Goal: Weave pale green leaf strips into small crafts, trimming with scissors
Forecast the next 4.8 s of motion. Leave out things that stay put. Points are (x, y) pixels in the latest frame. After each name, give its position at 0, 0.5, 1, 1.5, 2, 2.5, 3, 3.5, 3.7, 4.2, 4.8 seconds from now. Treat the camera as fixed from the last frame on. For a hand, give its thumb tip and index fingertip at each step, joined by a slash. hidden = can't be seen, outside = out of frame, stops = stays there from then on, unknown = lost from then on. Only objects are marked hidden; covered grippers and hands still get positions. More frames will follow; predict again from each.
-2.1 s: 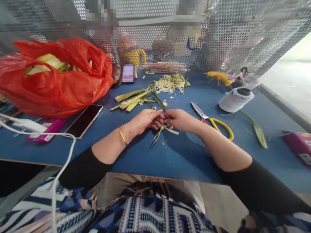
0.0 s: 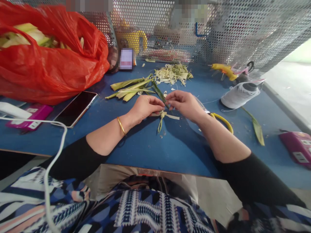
small woven leaf craft: (163, 115) (163, 117) (160, 116) (161, 111) (160, 112) (158, 109) (155, 108) (159, 106) (161, 106) (161, 107) (159, 109)
left hand: (166, 109)/(163, 107) (164, 110)/(164, 108) (160, 107)/(165, 107) (161, 104)/(164, 106) (163, 103)/(164, 105) (156, 100)/(157, 103) (153, 102)/(154, 106) (156, 97)/(152, 101) (160, 95)/(154, 100) (162, 95)/(157, 101) (160, 96)/(156, 101)
right hand: (167, 106)/(166, 104) (161, 112)/(162, 111) (162, 111)/(165, 112) (165, 104)/(163, 101) (163, 106)/(164, 107) (171, 113)/(171, 115) (164, 106)/(166, 109) (162, 102)/(168, 105) (162, 101)/(169, 104) (165, 100)/(167, 97) (163, 103)/(166, 99)

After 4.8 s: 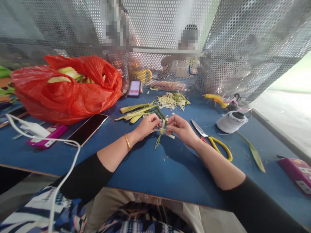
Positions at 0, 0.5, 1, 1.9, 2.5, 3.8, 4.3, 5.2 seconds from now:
small woven leaf craft: (162, 131) (164, 135) (168, 125) (164, 126) (164, 127) (167, 135) (165, 135) (167, 127)
left hand: (162, 121)/(159, 124) (164, 120)/(163, 124) (177, 129)/(172, 130) (165, 125)/(162, 129) (164, 127)/(163, 131) (165, 132)/(166, 133) (158, 127)/(159, 131) (172, 129)/(169, 129)
right hand: (166, 127)/(168, 123) (163, 128)/(167, 130) (171, 119)/(172, 121) (169, 119)/(172, 121) (168, 121)/(171, 124) (163, 126)/(167, 129) (167, 133)/(168, 131) (167, 121)/(168, 124)

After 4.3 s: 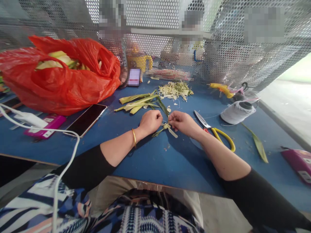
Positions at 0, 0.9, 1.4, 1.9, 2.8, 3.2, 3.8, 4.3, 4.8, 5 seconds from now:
small woven leaf craft: (166, 126) (169, 118) (165, 118) (162, 117) (156, 99) (152, 95) (156, 98) (158, 101) stops
red and yellow scissors: (209, 127) (209, 127) (209, 127) (209, 127) (217, 116) (187, 110) (179, 120) (179, 117) stops
left hand: (160, 118)/(160, 123) (175, 120)/(171, 120) (167, 120)/(168, 121) (165, 117)/(166, 120) (164, 95)/(161, 99) (157, 92)/(157, 96) (159, 96)/(158, 100) (159, 99)/(158, 101) (162, 101)/(161, 104) (162, 100)/(162, 103)
right hand: (168, 124)/(169, 122) (169, 112)/(171, 114) (171, 110)/(173, 113) (182, 106)/(183, 106) (208, 125)/(202, 118) (183, 117)/(177, 114) (173, 126)/(172, 124) (175, 121)/(174, 124) (172, 122)/(171, 125) (172, 123)/(171, 127)

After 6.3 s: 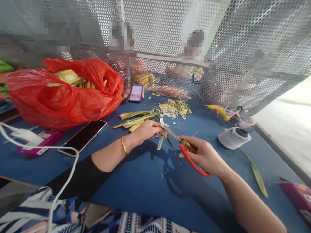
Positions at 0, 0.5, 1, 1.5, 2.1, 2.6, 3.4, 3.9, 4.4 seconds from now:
small woven leaf craft: (163, 133) (163, 134) (161, 123) (157, 116) (160, 118) (160, 119) (161, 120) (169, 126) (167, 131)
red and yellow scissors: (182, 142) (181, 144) (187, 138) (181, 143) (182, 141) (183, 141) (177, 144) (174, 146) (174, 146)
left hand: (166, 130)/(167, 134) (167, 134)/(170, 135) (161, 122)/(161, 120) (158, 116)/(155, 114) (160, 119)/(158, 116) (159, 118)/(157, 116) (163, 120)/(159, 117) (165, 115)/(167, 125) (171, 129)/(168, 134)
right hand: (178, 154)/(176, 140) (178, 155)/(174, 144) (181, 149)/(179, 136) (175, 152)/(174, 144) (176, 149)/(175, 140) (177, 148)/(175, 144) (180, 149)/(180, 147) (165, 130)/(165, 139) (167, 136)/(171, 146)

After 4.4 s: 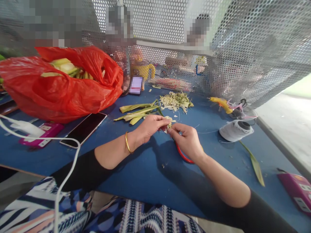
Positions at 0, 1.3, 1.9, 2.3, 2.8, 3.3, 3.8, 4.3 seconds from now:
small woven leaf craft: (169, 123) (170, 128) (192, 101) stops
red and yellow scissors: (178, 146) (178, 146) (178, 136) (168, 145) (184, 127) (189, 132) stops
thin pale green leaf strip: hidden hidden (138, 117) (137, 118) (138, 118) (163, 111) (168, 124) (167, 126)
left hand: (173, 121)/(169, 126) (158, 106)/(156, 111) (139, 116)/(138, 113) (138, 116)/(137, 115) (138, 116)/(138, 116) (166, 115)/(161, 117) (173, 126)/(172, 127) (161, 113)/(163, 119)
right hand: (168, 129)/(173, 138) (175, 129)/(177, 134) (192, 148)/(185, 137) (179, 149)/(172, 139) (189, 134)/(191, 124) (177, 125)/(175, 126) (167, 130)/(171, 135) (170, 133)/(171, 142)

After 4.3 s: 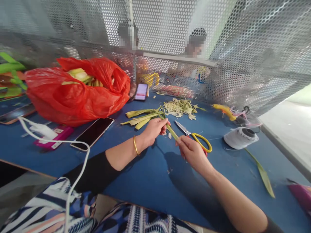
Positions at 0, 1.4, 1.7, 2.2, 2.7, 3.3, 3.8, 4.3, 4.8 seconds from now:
red and yellow scissors: (190, 135) (190, 135) (190, 135) (190, 135) (190, 135) (190, 135) (190, 135) (190, 135) (207, 142)
thin pale green leaf strip: (173, 132) (181, 153) stops
wide pale leaf strip: hidden (177, 124) (172, 127) (176, 127) (185, 124) (189, 128) (190, 136) (187, 132) (178, 121)
narrow green leaf strip: hidden (173, 146) (184, 134) (193, 136) stops
left hand: (166, 119)/(167, 125) (176, 131)/(174, 132) (174, 128)/(172, 131) (175, 130)/(176, 131) (160, 119)/(160, 122) (158, 125)/(157, 128) (189, 136)/(189, 136) (185, 133)/(182, 138) (178, 122)/(177, 126)
right hand: (175, 139)/(176, 148) (173, 140)/(175, 135) (181, 135)/(182, 131) (177, 140)/(179, 144) (205, 132)/(201, 133) (206, 132)/(208, 138) (193, 137)/(194, 141) (198, 139)/(197, 136) (207, 148)/(198, 140)

